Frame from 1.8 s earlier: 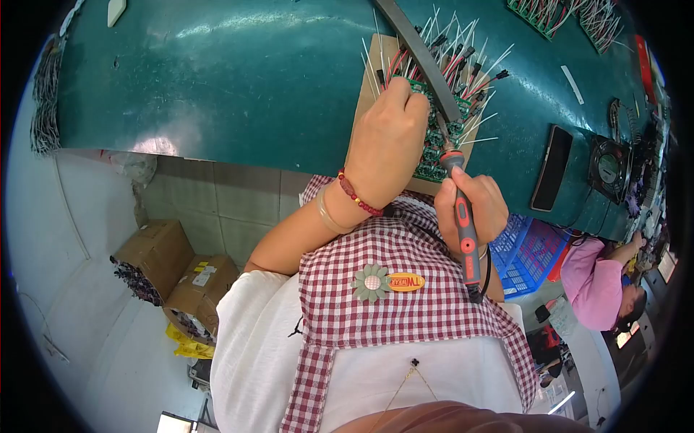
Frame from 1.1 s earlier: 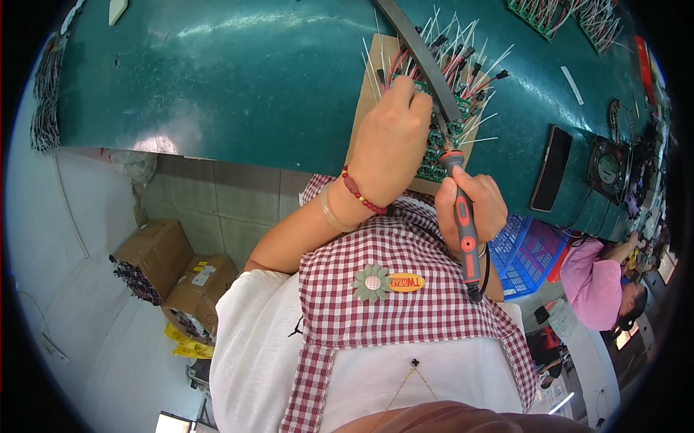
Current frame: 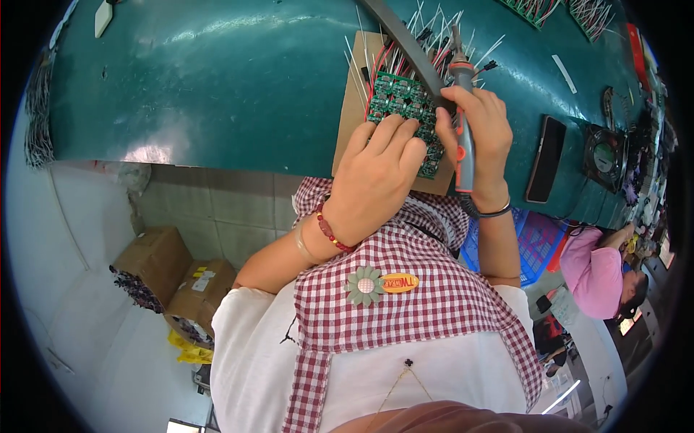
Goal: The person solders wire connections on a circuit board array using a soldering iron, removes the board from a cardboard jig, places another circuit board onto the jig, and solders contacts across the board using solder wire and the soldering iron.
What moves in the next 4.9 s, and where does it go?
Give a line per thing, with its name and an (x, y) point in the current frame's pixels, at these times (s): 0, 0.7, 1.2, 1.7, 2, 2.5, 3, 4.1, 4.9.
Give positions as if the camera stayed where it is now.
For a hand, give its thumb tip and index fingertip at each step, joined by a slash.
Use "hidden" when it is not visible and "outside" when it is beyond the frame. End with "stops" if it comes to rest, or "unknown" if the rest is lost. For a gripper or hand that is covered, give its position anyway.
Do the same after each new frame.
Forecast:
grey and red soldering iron: (464, 106) (540, 131) (511, 122) (522, 119) (514, 118) (527, 128) (514, 167) (475, 179) (518, 181)
long dark metal bar: (403, 41) (445, 35) stops
left hand: (410, 159)/(411, 149) (418, 123)/(413, 123) (410, 114)/(402, 117) (415, 118)/(403, 121) (419, 110)/(410, 112) (422, 109)/(415, 108) (388, 113)/(394, 97) (411, 104)/(416, 84) (372, 89)/(350, 70)
right hand: (442, 111)/(445, 93) (548, 142)/(543, 114) (509, 118)/(501, 110) (520, 117)/(513, 108) (512, 116)/(505, 109) (523, 125)/(517, 118) (512, 165)/(514, 152) (466, 172)/(476, 163) (526, 194)/(531, 165)

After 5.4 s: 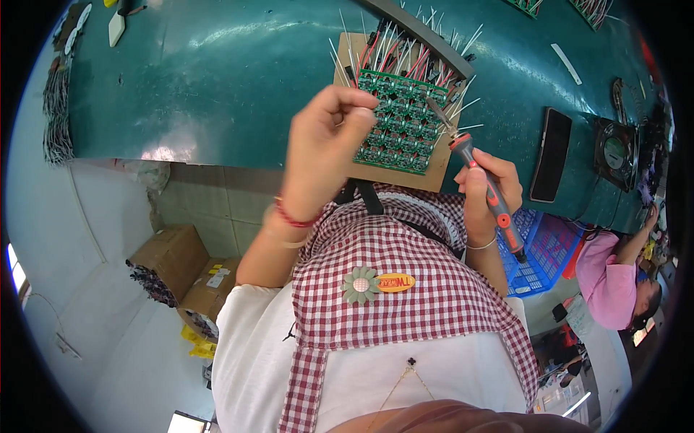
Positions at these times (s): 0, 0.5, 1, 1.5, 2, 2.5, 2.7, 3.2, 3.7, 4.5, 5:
grey and red soldering iron: (478, 175) (476, 178) (512, 181) (660, 245) (661, 192) (618, 237) (509, 75) outside outside hidden (669, 199)
long dark metal bar: (418, 27) (418, 27) (418, 27) (418, 27) (418, 27) (418, 27) (418, 27) outside outside outside outside
short piece of solder wire: (388, 102) (408, 103) (428, 99) hidden hidden hidden hidden hidden hidden hidden hidden
left hand: (367, 111)/(367, 100) (399, 110)/(391, 95) (405, 106)/(400, 91) (234, 138)/(237, 117) (223, 127)/(224, 107) (381, 138)/(347, 82) (413, 154)/(356, 97) (403, 145)/(357, 96) (130, 140)/(127, 143) (109, 178)/(119, 177) (120, 13)/(122, 14)
right hand: (470, 170)/(476, 152) (465, 169)/(469, 156) (513, 182)/(513, 162) (662, 253)/(663, 233) (665, 178)/(663, 164) (613, 214)/(612, 198) (466, 68)/(488, 56) outside outside unknown

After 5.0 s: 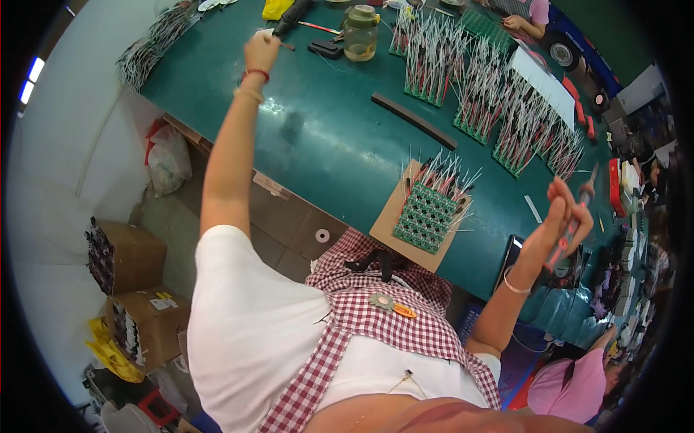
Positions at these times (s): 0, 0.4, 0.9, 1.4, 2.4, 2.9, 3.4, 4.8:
grey and red soldering iron: (575, 219) (569, 267) (555, 276) (552, 284) (595, 298) (589, 254) (595, 250) (595, 250)
green circuit board array with wires: (426, 216) (426, 216) (429, 216) (390, 155) (204, 68) stops
green circuit board array with wires: (514, 152) (514, 152) (514, 152) (514, 152) (514, 152) (514, 152) (514, 152) (518, 169)
brown cardboard sheet: (421, 216) (421, 216) (421, 216) (421, 216) (421, 216) (418, 214) (449, 235) (477, 255)
left hand: (277, 36)/(273, 38) (310, 98)/(304, 93) (419, 259)/(446, 204) (384, 193)/(389, 114) (432, 188)/(448, 172) (387, 255)/(412, 209) (411, 269)/(432, 256) (471, 179)/(474, 177)
right hand: (561, 199)/(573, 204) (562, 261)/(568, 256) (565, 288)/(561, 264) (560, 289)/(559, 269) (598, 293)/(598, 288) (595, 260)/(589, 252) (577, 241)/(571, 232) (496, 178)/(543, 182)

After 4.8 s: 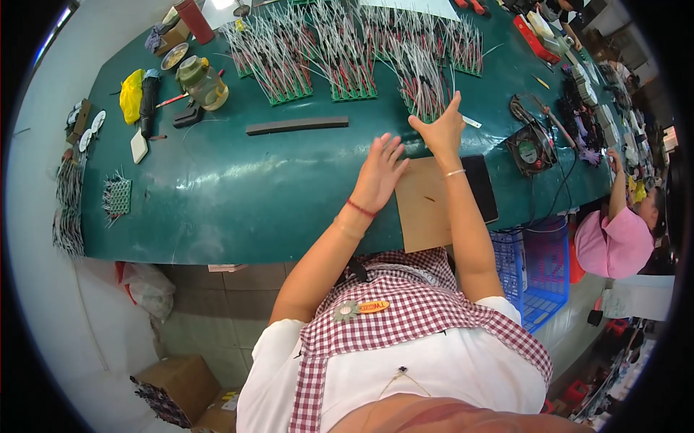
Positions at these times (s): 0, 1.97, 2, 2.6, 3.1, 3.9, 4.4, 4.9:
green circuit board array with wires: (425, 97) (279, 217) (278, 218) (284, 228) (277, 223) (297, 219) (311, 216) (330, 211)
brown cardboard sheet: (436, 202) (400, 189) (401, 188) (340, 193) (327, 193) (334, 197) (338, 208) (365, 191)
left hand: (383, 142)/(388, 133) (249, 231)/(286, 164) (248, 232)/(285, 164) (276, 227)/(310, 172) (290, 225)/(330, 172) (333, 211)/(345, 159) (352, 236)/(344, 165) (380, 221)/(319, 167)
right hand: (411, 119)/(459, 92) (425, 201)/(437, 176) (423, 198)/(435, 170) (344, 237)/(396, 129) (336, 225)/(383, 134) (349, 214)/(360, 156) (355, 222)/(343, 172) (377, 203)/(366, 182)

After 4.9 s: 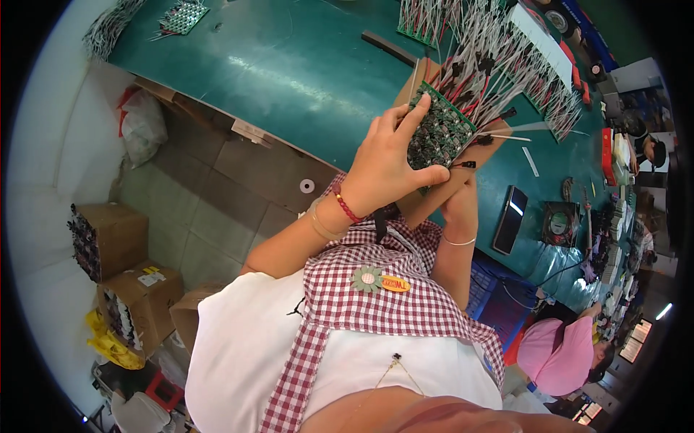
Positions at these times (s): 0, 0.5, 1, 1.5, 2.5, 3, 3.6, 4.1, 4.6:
grey and red soldering iron: (588, 213) (588, 213) (588, 213) (588, 213) (584, 227) (597, 233) (448, 120) (453, 125) (455, 127)
green circuit board array with wires: (437, 132) (426, 148) (418, 151) (419, 152) (408, 147) (406, 150) (414, 156) stops
brown cardboard sheet: (447, 146) (415, 163) (406, 165) stops
long dark metal bar: (399, 53) (399, 53) (399, 53) (393, 53) (391, 97) (391, 97) (401, 98) stops
left hand: (443, 180)/(430, 97) (446, 167)/(409, 117) (431, 173)/(410, 130) (432, 175)/(411, 132) (414, 171)/(396, 126) (418, 170)/(393, 126) (408, 161)/(405, 127) (359, 74)/(354, 61) (317, 18)/(317, 14)
right hand: (441, 165)/(443, 143) (447, 150)/(432, 142) (455, 161)/(452, 167) (414, 58)/(411, 56) (594, 253)/(589, 244) (603, 249)/(603, 239) (427, 146)/(437, 132) (425, 152)/(438, 135) (425, 155)/(439, 136)

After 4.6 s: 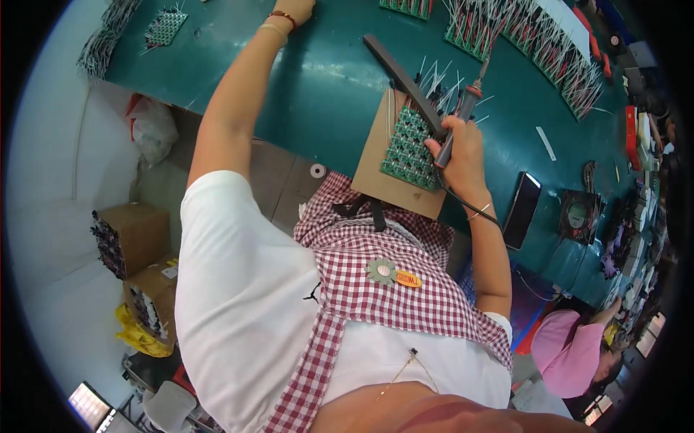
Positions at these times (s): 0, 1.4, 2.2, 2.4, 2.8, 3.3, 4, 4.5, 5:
grey and red soldering iron: (464, 110) (481, 194) (498, 201) (495, 199) (493, 197) (495, 197) (502, 199) (492, 195) (500, 197)
long dark metal bar: (407, 83) (426, 107) stops
long strand of solder wire: hidden (427, 207) (421, 204) (422, 203) (423, 201) (424, 199) (422, 199) stops
left hand: (309, 1)/outside (404, 237)/(407, 230) (379, 224)/(378, 226) (381, 224)/(380, 226) (380, 221)/(380, 224) (383, 221)/(383, 222) (383, 219)/(383, 221) (389, 216)/(389, 218) (383, 218)/(382, 219)
right hand: (432, 143)/(445, 122) (437, 229)/(474, 214) (510, 199)/(503, 191) (501, 196)/(495, 192) (498, 195)/(492, 190) (504, 197)/(497, 191) (505, 198)/(501, 191) (495, 195)/(490, 189) (505, 197)/(500, 190)

